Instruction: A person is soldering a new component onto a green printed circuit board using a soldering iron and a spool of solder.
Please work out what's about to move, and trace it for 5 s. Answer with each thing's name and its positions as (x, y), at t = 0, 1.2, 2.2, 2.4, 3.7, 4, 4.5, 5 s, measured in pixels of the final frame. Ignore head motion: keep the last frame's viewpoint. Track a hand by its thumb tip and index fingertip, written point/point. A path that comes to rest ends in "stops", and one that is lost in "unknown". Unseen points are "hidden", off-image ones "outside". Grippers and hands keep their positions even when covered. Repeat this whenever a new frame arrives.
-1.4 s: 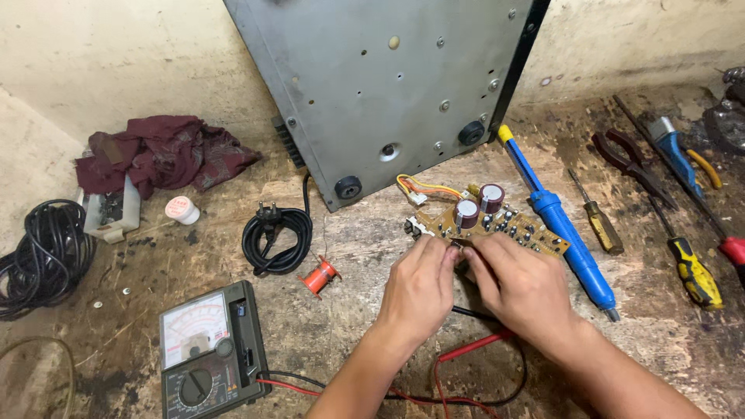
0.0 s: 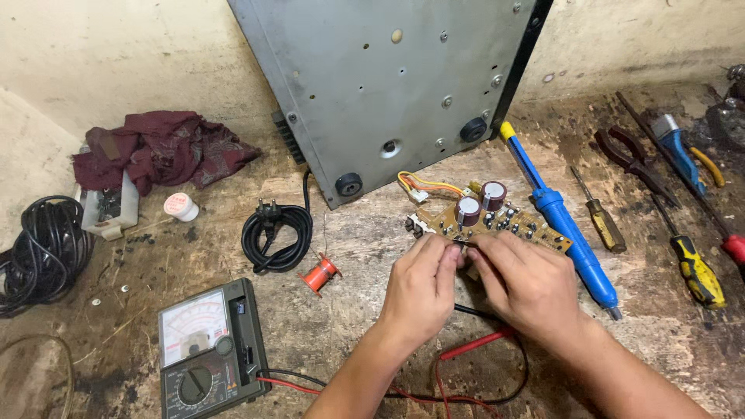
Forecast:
small black transistor: hidden (460, 240) hidden hidden (407, 275) stops
red multimeter probe: (471, 346) (471, 346) (471, 346) (471, 346) outside (339, 303) (367, 304) (377, 305)
black multimeter probe: (467, 310) (467, 310) (467, 310) (467, 310) (598, 259) (450, 313) (441, 307) (437, 300)
left hand: (450, 249)/(456, 264) (460, 251)/(451, 245) (405, 281)/(396, 286) (406, 271)/(399, 275) outside (358, 302)/(350, 261) (384, 301)/(384, 288) (391, 304)/(393, 294)
right hand: (471, 253)/(468, 243) (479, 254)/(473, 244) (576, 196)/(575, 180) (488, 277)/(477, 265) (570, 218)/(568, 210) (430, 303)/(417, 288) (423, 300)/(424, 277) (422, 296)/(416, 287)

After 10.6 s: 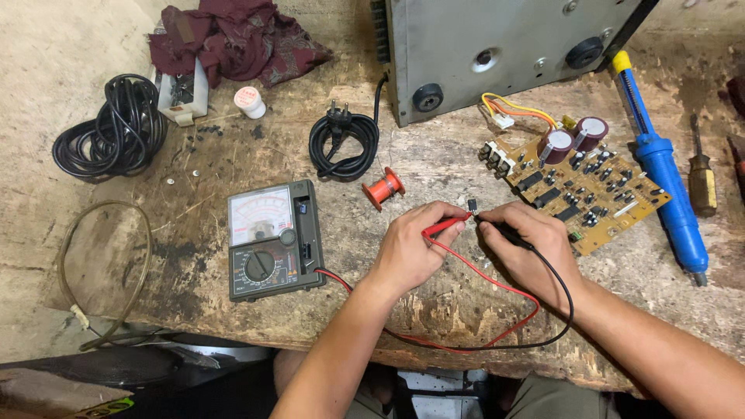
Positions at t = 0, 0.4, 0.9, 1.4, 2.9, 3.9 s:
small black transistor: (471, 205) (471, 205) (471, 205) (471, 205) hidden (553, 175)
red multimeter probe: (445, 225) (447, 225) (445, 223) (447, 225) (444, 212) (438, 197)
black multimeter probe: (506, 232) (505, 232) (505, 232) (507, 233) (455, 296) (455, 296)
left hand: (460, 225)/(465, 217) (459, 228)/(462, 218) (460, 225)/(464, 216) (462, 227)/(466, 217) (430, 210)/(447, 172) (542, 185)/(538, 184)
right hand: (483, 226)/(480, 223) (483, 225)/(482, 224) (483, 225)/(483, 223) (483, 226)/(481, 223) (536, 203)/(530, 196) (564, 175)/(560, 169)

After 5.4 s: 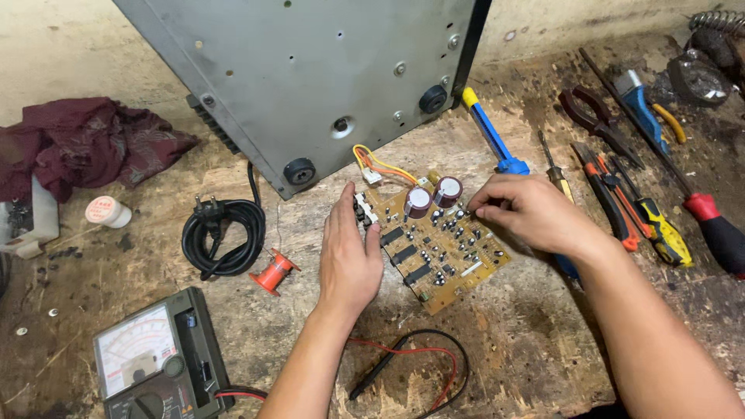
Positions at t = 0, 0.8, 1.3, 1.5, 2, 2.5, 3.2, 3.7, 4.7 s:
printed circuit board: (435, 241) (434, 240) (419, 243) (421, 239) (429, 241) (429, 239) (433, 243) (439, 248) (433, 242)
small black transistor: (468, 213) (476, 206) (487, 202) stops
orange and black utility knife: (607, 201) (607, 201) (607, 201) (607, 201) (607, 201) (607, 175) (612, 255) (609, 267) (643, 225)
left hand: (373, 225)/(350, 185) (371, 225)/(355, 189) (372, 228)/(354, 191) (370, 222)/(347, 184) (383, 219)/(351, 188) (418, 235)/(351, 186) (418, 239)/(351, 190) (417, 246)/(353, 198) (414, 236)/(348, 190)
right hand: (480, 213)/(472, 210) (484, 201)/(480, 202) (488, 224)/(484, 225) outside (650, 135)/(648, 132) (587, 180)/(610, 167) (501, 236)/(496, 224) (498, 244)/(495, 238) (507, 210)/(512, 198)

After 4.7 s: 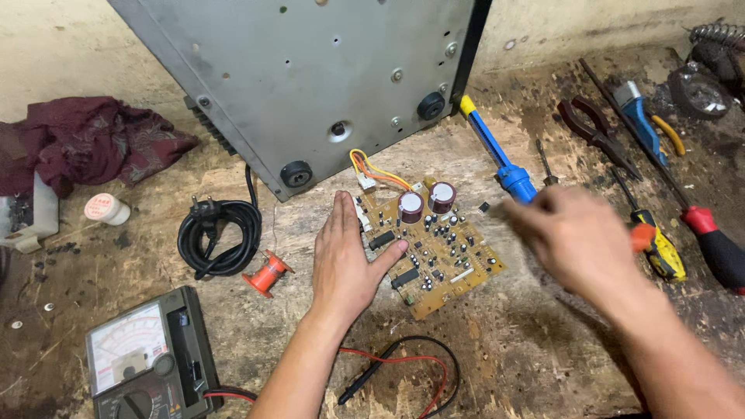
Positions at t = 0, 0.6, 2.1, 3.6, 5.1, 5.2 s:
small black transistor: (484, 207) hidden (464, 219) stops
orange and black utility knife: (634, 236) (598, 217) stops
right hand: (500, 217)/(505, 206) (485, 212)/(483, 205) (472, 217)/(467, 218) (472, 229)/(469, 235) (471, 223)/(468, 221) (472, 224)/(468, 222)

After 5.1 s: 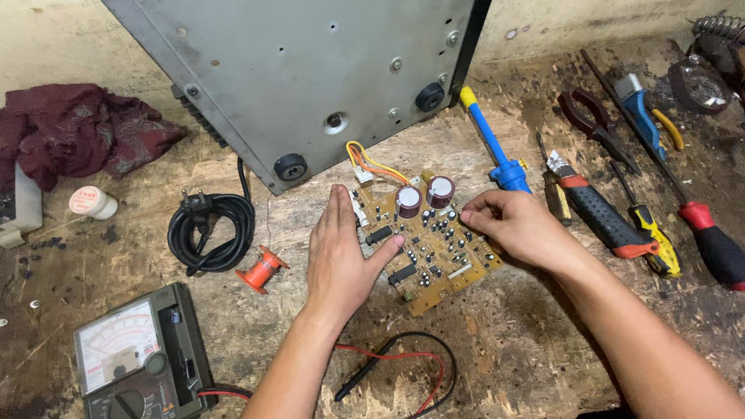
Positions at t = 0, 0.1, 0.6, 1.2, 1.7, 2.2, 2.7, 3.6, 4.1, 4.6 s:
printed circuit board: (425, 243) (425, 244) (425, 244) (425, 243) (431, 249) (421, 245) (390, 250) (432, 240) (433, 243) (431, 245)
left hand: (403, 234)/(340, 189) (401, 234)/(341, 188) (402, 235)/(341, 188) (403, 234)/(341, 187) (482, 324)/(422, 215) (437, 298)/(411, 239) (331, 246)/(325, 234) (392, 248)/(390, 233) (393, 256)/(388, 251) (390, 261)/(385, 248)
right hand: (469, 219)/(466, 217) (471, 220)/(466, 218) (467, 218)/(465, 219) (478, 223)/(470, 230) (474, 252)/(442, 227) (470, 272)/(432, 229) (452, 238)/(459, 187) (468, 194)/(467, 169) (466, 194)/(462, 168) (463, 196)/(459, 169)

